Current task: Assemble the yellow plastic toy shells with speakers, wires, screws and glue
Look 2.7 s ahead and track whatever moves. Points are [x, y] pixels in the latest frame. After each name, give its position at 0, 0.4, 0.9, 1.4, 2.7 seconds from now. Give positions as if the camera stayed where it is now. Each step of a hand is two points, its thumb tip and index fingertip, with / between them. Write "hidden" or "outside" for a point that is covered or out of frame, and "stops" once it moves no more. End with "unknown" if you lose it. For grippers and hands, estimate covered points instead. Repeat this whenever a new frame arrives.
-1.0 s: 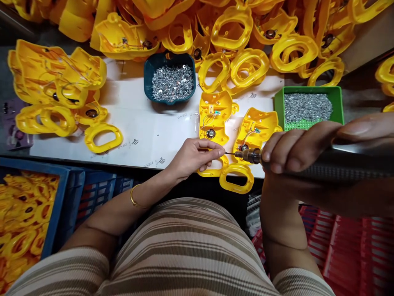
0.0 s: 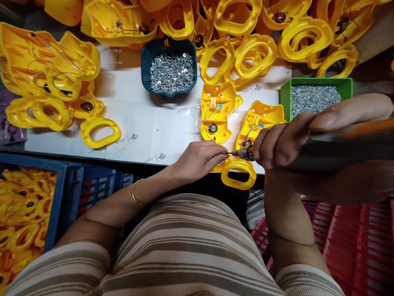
electric screwdriver: [329, 150] [320, 131] [290, 101] [301, 101] [324, 122]
left hand: [226, 154]/[226, 158] [226, 148]/[220, 129] [221, 146]/[207, 114] [219, 144]/[210, 115] [179, 72]/[180, 71]

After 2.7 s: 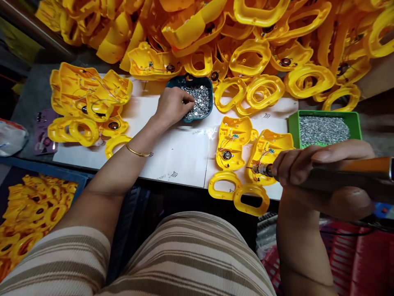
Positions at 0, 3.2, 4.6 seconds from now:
electric screwdriver: [332, 175] [287, 161] hidden
left hand: [194, 101]/[195, 100] [226, 173]/[212, 142] [216, 167]/[211, 163]
right hand: [357, 191]/[325, 161] [272, 166]/[254, 141] unknown

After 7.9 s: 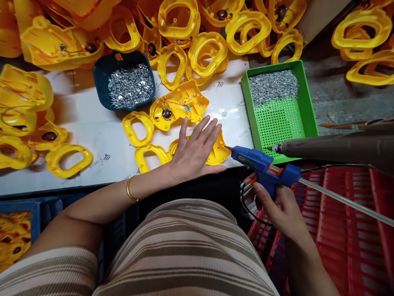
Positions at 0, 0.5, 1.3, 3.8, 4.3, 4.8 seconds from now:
blue hot glue gun: [265, 167] [265, 167] [262, 135] hidden [337, 108] [337, 108]
left hand: [227, 163]/[222, 125] [227, 163]/[222, 126] [212, 117]/[202, 80] [214, 127]/[210, 90] [185, 143]/[178, 122] [187, 155]/[178, 134]
right hand: [252, 182]/[246, 183] [252, 182]/[253, 196] [244, 150]/[238, 147] unknown

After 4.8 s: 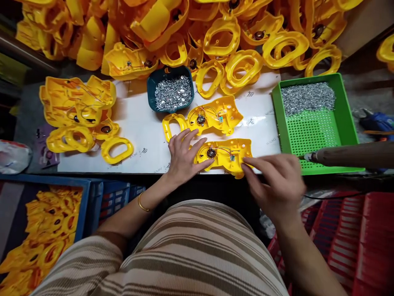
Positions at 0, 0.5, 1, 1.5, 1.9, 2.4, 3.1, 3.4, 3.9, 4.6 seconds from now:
yellow toy shell with speaker and wires: [214, 155] [213, 154] [219, 155] [224, 149] [228, 151] [230, 153] [229, 154] [228, 154] [230, 157] [225, 158]
left hand: [212, 159]/[206, 140] [210, 154]/[207, 138] [225, 156]/[226, 156] [226, 156]/[228, 143] [242, 155]/[242, 154] [240, 154]/[238, 154] [242, 157]/[241, 157] [246, 158]/[248, 153] [253, 156]/[247, 158] [255, 162]/[248, 163]
right hand: [234, 160]/[231, 159] [228, 152]/[229, 152] [240, 153]/[240, 155] [246, 156]/[246, 156] [250, 155]/[247, 151] [258, 154]/[252, 145] [247, 161]/[245, 159] [257, 157]/[257, 156] [270, 164]/[264, 153] [258, 172]/[254, 156]

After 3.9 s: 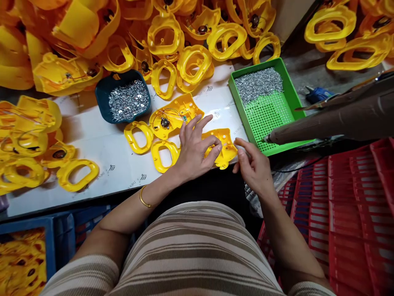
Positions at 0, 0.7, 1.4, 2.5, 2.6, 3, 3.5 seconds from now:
yellow toy shell with speaker and wires: [166, 122] [166, 122] [166, 122] [173, 118] [170, 118] [174, 113] [182, 115]
yellow toy shell with speaker and wires: [200, 150] [197, 153] [179, 165] [165, 169] stops
left hand: [221, 145]/[218, 147] [226, 150]/[221, 152] [207, 163]/[207, 161] [189, 156]/[185, 140] [184, 148]/[180, 137] [176, 106]/[183, 103] [194, 102]/[196, 106]
right hand: [238, 149]/[232, 139] [230, 159]/[225, 144] [206, 161]/[204, 156] [163, 101]/[166, 102] [165, 100]/[167, 101] [195, 92]/[199, 96] [206, 94]/[206, 93]

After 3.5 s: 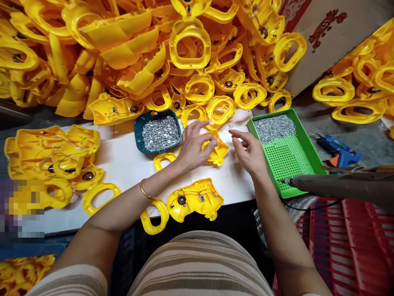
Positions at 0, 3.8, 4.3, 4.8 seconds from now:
yellow toy shell with speaker and wires: [183, 201] outside hidden hidden
left hand: [215, 141]/[215, 144] outside unknown

